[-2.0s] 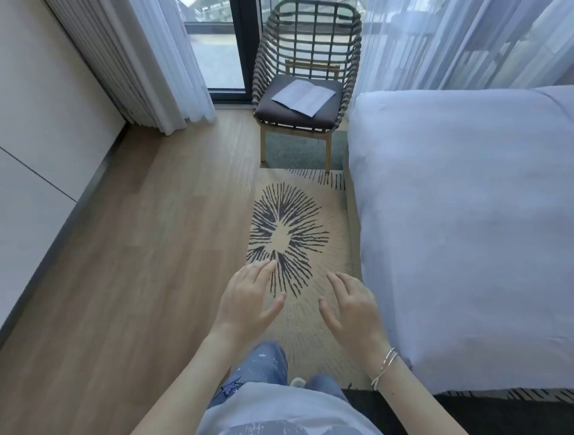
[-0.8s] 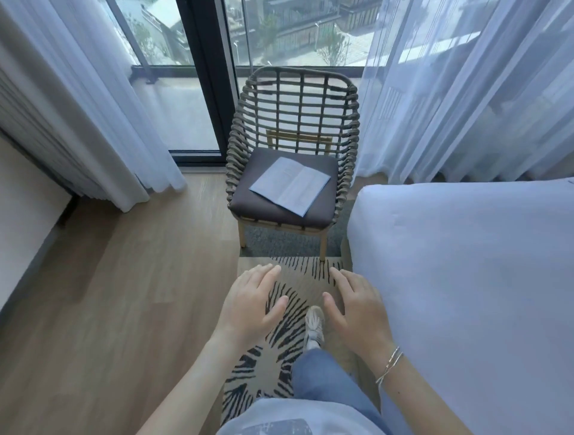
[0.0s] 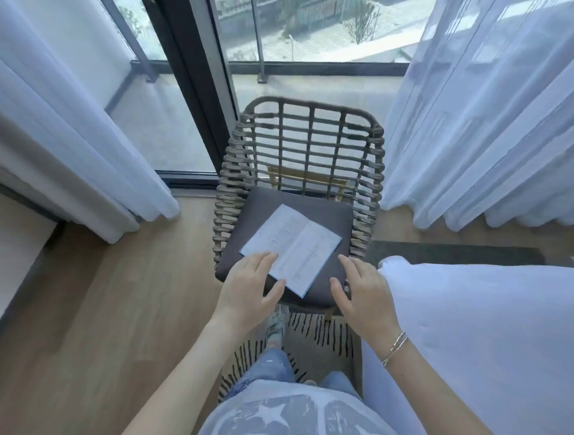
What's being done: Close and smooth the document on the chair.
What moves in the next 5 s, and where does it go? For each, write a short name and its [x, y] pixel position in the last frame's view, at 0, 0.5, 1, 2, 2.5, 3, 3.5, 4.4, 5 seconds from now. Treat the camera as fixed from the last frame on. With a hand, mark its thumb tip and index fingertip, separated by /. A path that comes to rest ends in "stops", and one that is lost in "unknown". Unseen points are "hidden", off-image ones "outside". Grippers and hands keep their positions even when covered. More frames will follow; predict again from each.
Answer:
white folded brochure with blue border: [291, 248] [291, 248] [291, 248] [291, 247] [284, 245] [283, 242] [285, 244] [299, 229] [305, 247]
left hand: [280, 278]/[274, 256] [267, 189]/[265, 176] [282, 214]/[280, 204] [279, 247]/[284, 235] [274, 251]/[273, 237] [269, 246]/[269, 233] [263, 246]/[256, 233] [296, 226]/[299, 214] [304, 253]/[306, 247]
right hand: [335, 278]/[342, 263] [321, 198]/[331, 190] [323, 218]/[332, 211] [301, 259]/[310, 249] [299, 251]/[302, 238] [305, 248]/[311, 235] [307, 255]/[315, 243] [323, 242]/[328, 235] [317, 251]/[323, 242]

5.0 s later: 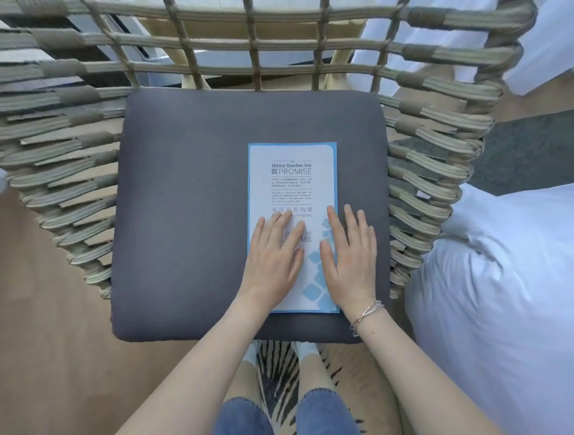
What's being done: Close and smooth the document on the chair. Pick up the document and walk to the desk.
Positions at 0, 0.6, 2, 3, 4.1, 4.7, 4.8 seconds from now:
white folded brochure with blue border: [293, 226] [294, 226] [294, 226] [294, 226] [299, 243] hidden hidden
left hand: [295, 247]/[297, 227] [289, 246]/[295, 222] [260, 181]/[253, 152] [252, 266]/[246, 237] [266, 251]/[270, 216] unknown
right hand: [326, 239]/[333, 209] [328, 235]/[332, 206] [315, 175]/[325, 147] [321, 264]/[324, 231] [335, 248]/[340, 216] unknown

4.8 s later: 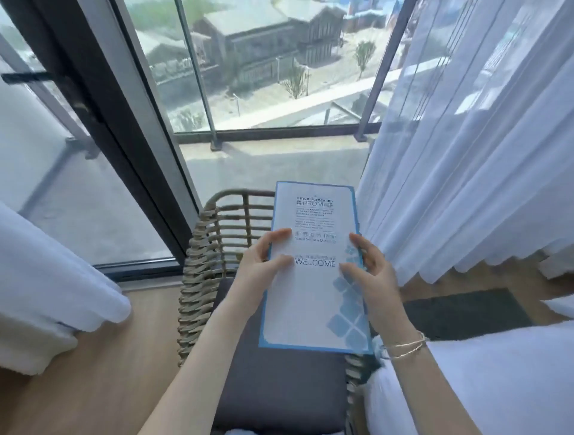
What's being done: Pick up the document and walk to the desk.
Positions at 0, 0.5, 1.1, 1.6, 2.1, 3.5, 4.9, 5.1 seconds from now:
white folded brochure with blue border: [315, 263] [295, 246] [19, 348] hidden hidden hidden hidden hidden
left hand: [290, 261]/[292, 233] [269, 254]/[262, 216] outside unknown
right hand: [341, 267]/[348, 238] [327, 247]/[335, 208] [63, 320]/[30, 273] unknown

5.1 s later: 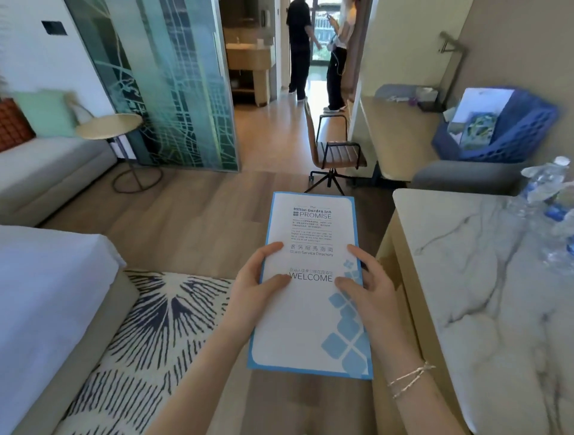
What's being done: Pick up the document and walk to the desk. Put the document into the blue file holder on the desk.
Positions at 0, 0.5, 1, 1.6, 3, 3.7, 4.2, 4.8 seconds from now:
white folded brochure with blue border: [311, 280] [299, 171] [323, 128] [371, 100] [459, 97] [486, 112] [476, 122] [472, 122]
left hand: [287, 278]/[283, 248] [285, 168]/[283, 155] [314, 125]/[315, 118] [364, 96]/[368, 89] [451, 96]/[464, 86] [466, 117]/[481, 104] [457, 129]/[469, 116] [456, 132]/[463, 122]
right hand: [336, 278]/[347, 250] [312, 172]/[318, 159] [333, 131]/[341, 120] [378, 106]/[388, 98] [450, 108]/[473, 99] [485, 127]/[502, 113] [477, 138]/[488, 123] [478, 136]/[484, 124]

